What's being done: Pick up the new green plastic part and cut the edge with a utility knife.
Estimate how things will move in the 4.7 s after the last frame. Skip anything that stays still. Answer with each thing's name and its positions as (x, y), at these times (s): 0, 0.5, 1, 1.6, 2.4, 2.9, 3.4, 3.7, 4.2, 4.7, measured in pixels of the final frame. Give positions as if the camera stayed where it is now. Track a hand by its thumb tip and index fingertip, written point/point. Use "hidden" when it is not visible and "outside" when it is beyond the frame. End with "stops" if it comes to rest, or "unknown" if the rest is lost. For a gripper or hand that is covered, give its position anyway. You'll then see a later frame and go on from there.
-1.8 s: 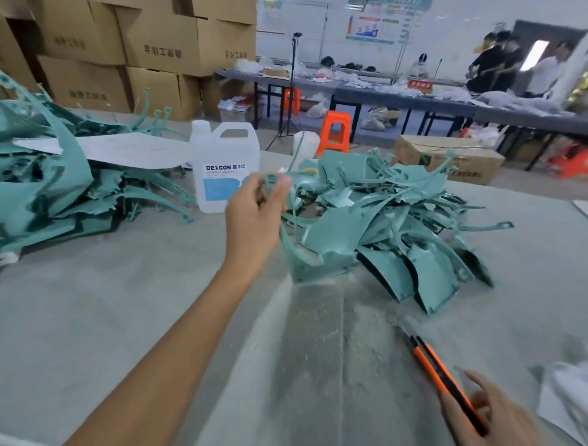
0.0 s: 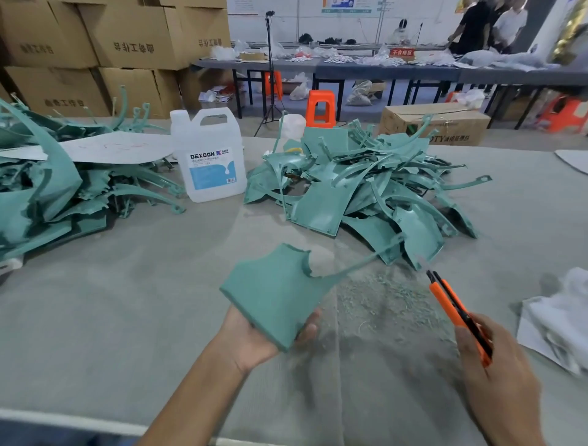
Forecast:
green plastic part: hidden (259, 270) (287, 275) (281, 278) (282, 279) (284, 277) (286, 276) (285, 275) (272, 280) (276, 312)
orange utility knife: (458, 313) (437, 327) (438, 321) (330, 306) (328, 283) (346, 271) (359, 273) (335, 284) (328, 282) (358, 303)
right hand: (467, 332)/(471, 318) (465, 332)/(459, 325) (430, 340)/(439, 324) (338, 335)/(331, 303) (336, 295)/(329, 271) (352, 288)/(345, 264) (359, 284)/(353, 261) (340, 300)/(331, 288) (327, 297)/(320, 294) (354, 318)/(350, 307)

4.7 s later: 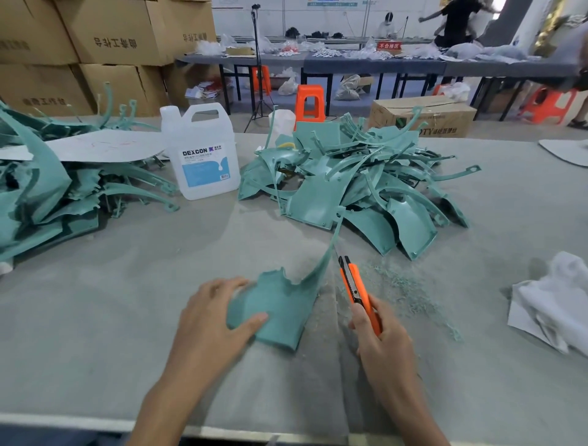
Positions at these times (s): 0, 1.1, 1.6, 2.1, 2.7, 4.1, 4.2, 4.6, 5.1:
green plastic part: (278, 305) (317, 313) (315, 311) (319, 308) (344, 296) (315, 318) (315, 319) (314, 318) (284, 311)
orange utility knife: (358, 292) (344, 305) (342, 305) (356, 299) (339, 315) (357, 309) (358, 307) (359, 307) (352, 313)
left hand: (264, 316)/(253, 294) (324, 337)/(307, 305) (324, 337)/(306, 305) (325, 334)/(305, 305) (305, 301)/(296, 310) (281, 290)/(287, 287) (280, 290)/(288, 289) (281, 290)/(288, 285) (312, 315)/(275, 281)
right hand: (355, 307)/(351, 297) (350, 322)/(351, 308) (347, 324)/(347, 305) (357, 319)/(360, 300) (347, 333)/(344, 316) (362, 326)/(356, 309) (362, 326)/(357, 307) (364, 329)/(358, 309) (358, 333)/(354, 313)

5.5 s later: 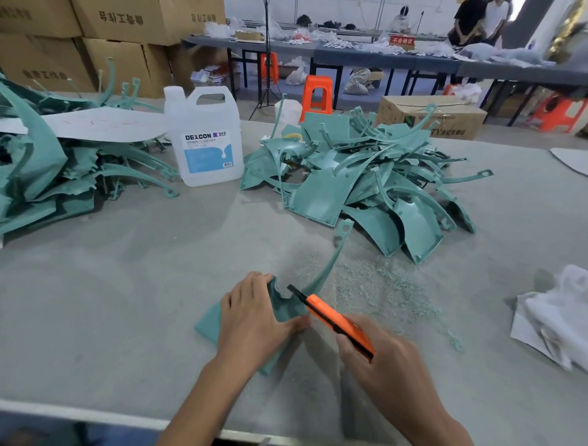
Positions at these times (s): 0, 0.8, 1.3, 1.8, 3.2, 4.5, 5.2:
green plastic part: (280, 308) (282, 309) (283, 309) (202, 310) (208, 249) (264, 280) (293, 283)
orange utility knife: (335, 324) (387, 253) (381, 271) (392, 295) (370, 313) (392, 304) (404, 300)
left hand: (313, 317)/(275, 278) (311, 316)/(271, 278) (309, 317)/(270, 276) (307, 276)/(302, 269) (308, 281)/(305, 281) (264, 327)/(253, 271) (290, 294)/(293, 291)
right hand: (336, 339)/(333, 318) (390, 261)/(391, 254) (388, 294)/(389, 275) (393, 322)/(395, 307) (370, 326)/(370, 310) (398, 320)/(394, 303) (406, 326)/(409, 306)

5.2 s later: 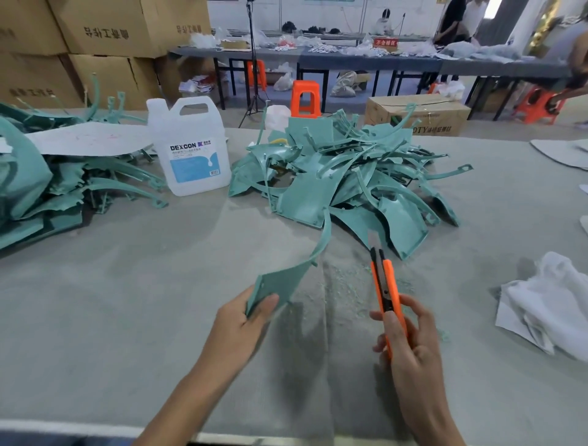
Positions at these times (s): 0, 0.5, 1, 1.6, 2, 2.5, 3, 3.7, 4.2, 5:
green plastic part: (278, 285) (272, 288) (266, 279) (256, 278) (253, 279) (254, 281) (253, 282) (250, 251) (284, 257) (273, 288)
orange utility knife: (387, 294) hidden (298, 257) (313, 223) (320, 224) (316, 237) (255, 249) (378, 253) (384, 259) (300, 307)
left hand: (276, 296)/(279, 293) (279, 296)/(260, 323) (265, 283)/(269, 292) (249, 284)/(257, 280) (245, 283)/(254, 280) (244, 282)/(253, 279) (248, 283)/(255, 281) (215, 257)/(187, 231) (285, 235)/(276, 226) (272, 259)/(265, 251)
right hand: (389, 319)/(391, 300) (333, 353)/(329, 305) (340, 278)/(332, 249) (329, 233)/(326, 228) (341, 234)/(335, 223) (338, 249)/(331, 239) (312, 267)/(304, 241) (387, 262)/(393, 244) (379, 272)/(385, 246) (297, 321)/(292, 300)

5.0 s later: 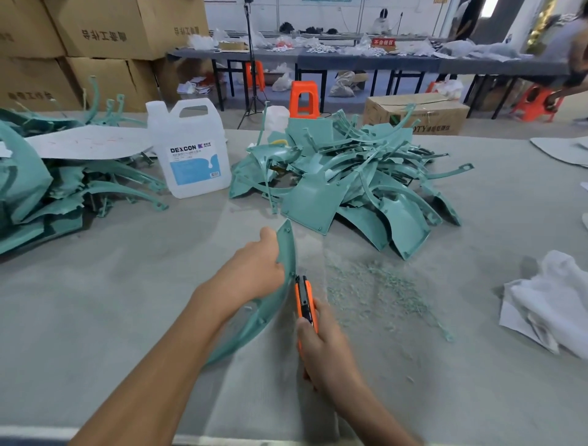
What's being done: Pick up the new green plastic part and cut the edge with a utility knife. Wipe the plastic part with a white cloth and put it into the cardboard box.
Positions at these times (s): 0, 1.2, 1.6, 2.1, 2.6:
green plastic part: (276, 290) (291, 272) (272, 280) (264, 298) (293, 277)
orange utility knife: (307, 311) (372, 310) (424, 340) stops
white cloth: (549, 300) (549, 300) (560, 289) (539, 307) (323, 267)
left hand: (274, 261)/(267, 252) (283, 267)/(280, 261) (275, 270)/(268, 277) (259, 319)/(251, 295) (307, 315)/(316, 312)
right hand: (300, 322)/(295, 302) (370, 318)/(365, 306) (536, 311)/(563, 294) (513, 306)/(519, 315) (310, 282)/(325, 238)

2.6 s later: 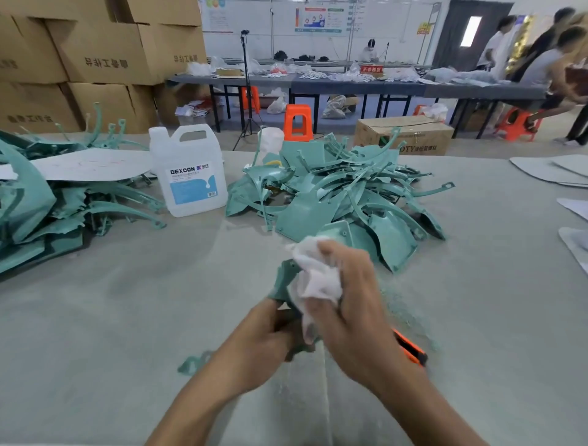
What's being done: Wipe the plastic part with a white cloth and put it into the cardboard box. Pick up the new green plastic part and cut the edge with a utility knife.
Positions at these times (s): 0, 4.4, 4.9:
green plastic part: (287, 290) outside hidden
white cloth: (312, 279) hidden (482, 295)

